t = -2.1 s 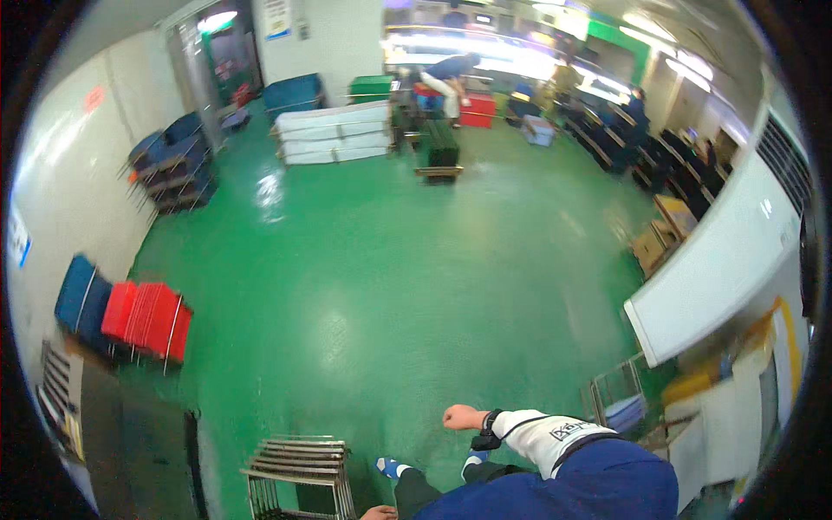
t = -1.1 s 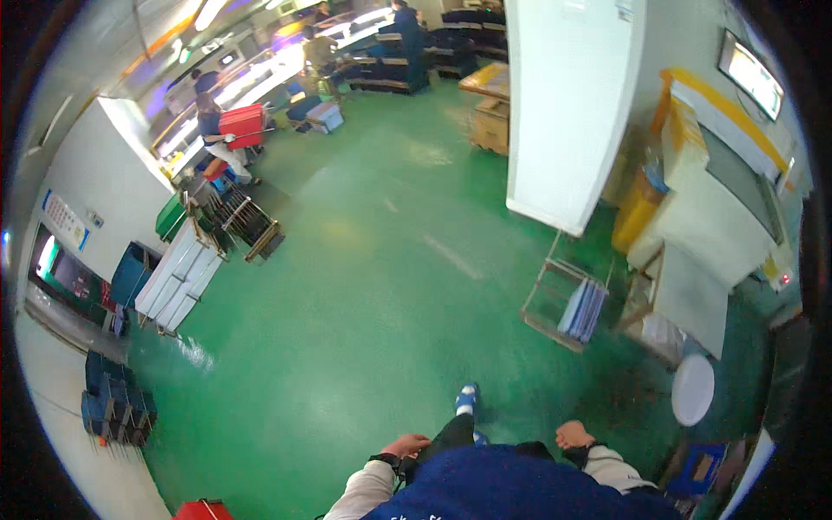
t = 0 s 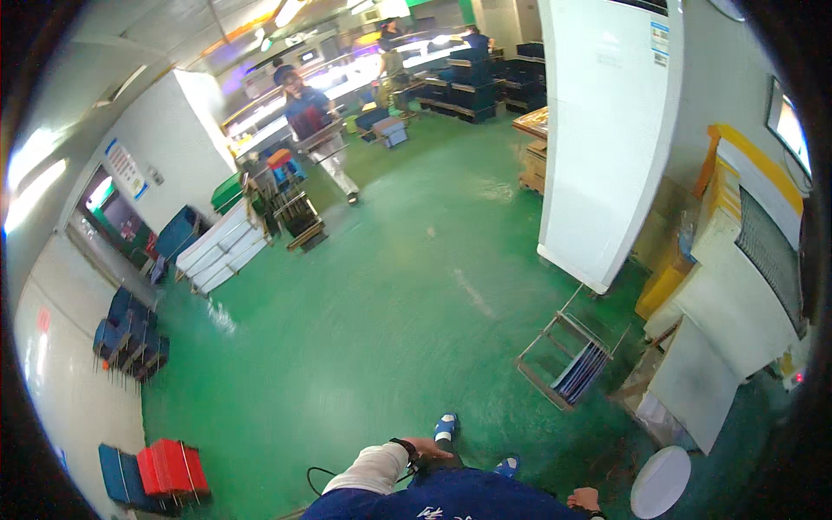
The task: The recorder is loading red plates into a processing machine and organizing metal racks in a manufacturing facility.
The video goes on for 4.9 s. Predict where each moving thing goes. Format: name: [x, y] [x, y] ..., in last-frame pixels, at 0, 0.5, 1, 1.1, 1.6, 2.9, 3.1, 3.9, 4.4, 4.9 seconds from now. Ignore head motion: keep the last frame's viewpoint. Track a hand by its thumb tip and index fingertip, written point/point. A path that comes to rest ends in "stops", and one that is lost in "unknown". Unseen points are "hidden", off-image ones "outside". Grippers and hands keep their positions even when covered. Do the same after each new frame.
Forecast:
left hand: [450, 461]/[436, 461] [454, 466]/[442, 471] [437, 469]/[426, 475] [435, 471]/[421, 475] [435, 470]/[425, 475] [443, 473]/[428, 474] [438, 464]/[427, 465] [468, 454]/[458, 459] [506, 445]/[495, 448] [549, 426]/[542, 432]
right hand: [578, 485]/[572, 491] [556, 477]/[552, 482] [542, 486]/[539, 488] [535, 487]/[531, 488] [531, 504]/[529, 505] outside outside [563, 497]/[562, 500] [606, 482]/[605, 486] [679, 425]/[678, 426]

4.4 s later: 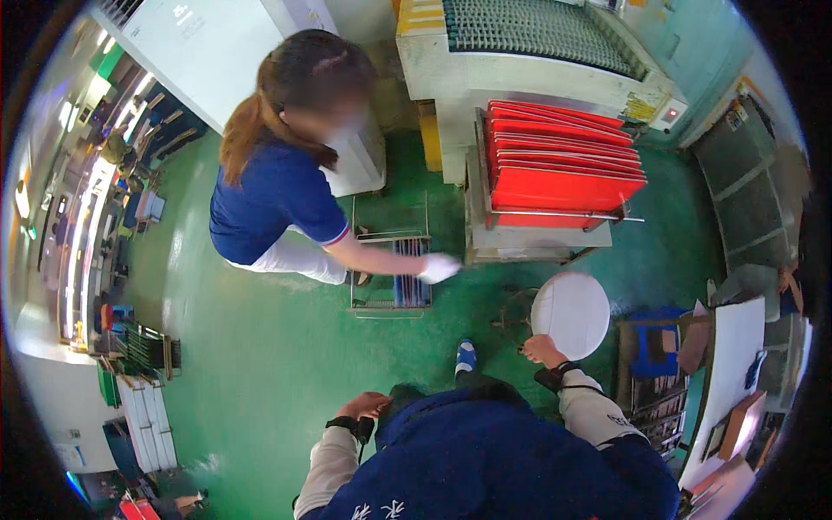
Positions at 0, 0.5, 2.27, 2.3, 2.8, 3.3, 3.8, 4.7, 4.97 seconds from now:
red plate: hidden hidden [538, 132] [540, 131] [548, 113] [583, 21] [605, 62] [540, 30] [538, 29]
left hand: [390, 396]/[390, 400] [408, 356]/[411, 361] [456, 315]/[457, 315] [456, 313]/[458, 314] [449, 331]/[452, 326] [439, 311]/[441, 311] [440, 286]/[441, 287] [459, 243]/[457, 249] [459, 245]/[457, 251]
right hand: [526, 345]/[529, 348] [545, 263]/[547, 263] [562, 134]/[563, 129] [562, 134]/[563, 129] [578, 113]/[576, 103] [650, 51]/[651, 49] [657, 100]/[652, 95] [545, 56]/[544, 61] [527, 65]/[533, 53]

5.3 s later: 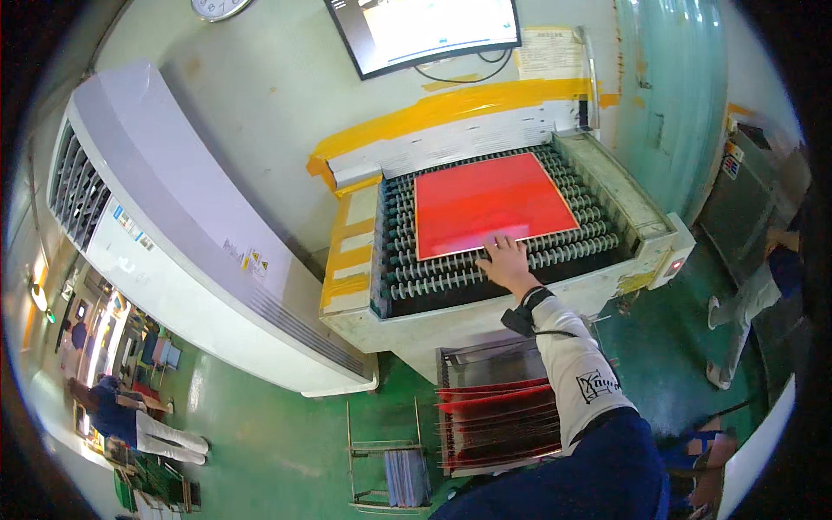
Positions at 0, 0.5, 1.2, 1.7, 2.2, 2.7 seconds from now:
left hand: [421, 495]/[423, 493] outside [445, 512]/[446, 513] outside outside [479, 518]/[473, 513]
right hand: [480, 263]/[488, 240] [483, 244]/[488, 225] [535, 353]/[545, 351] [538, 346]/[542, 334] [540, 350]/[547, 337] [544, 345]/[553, 334]

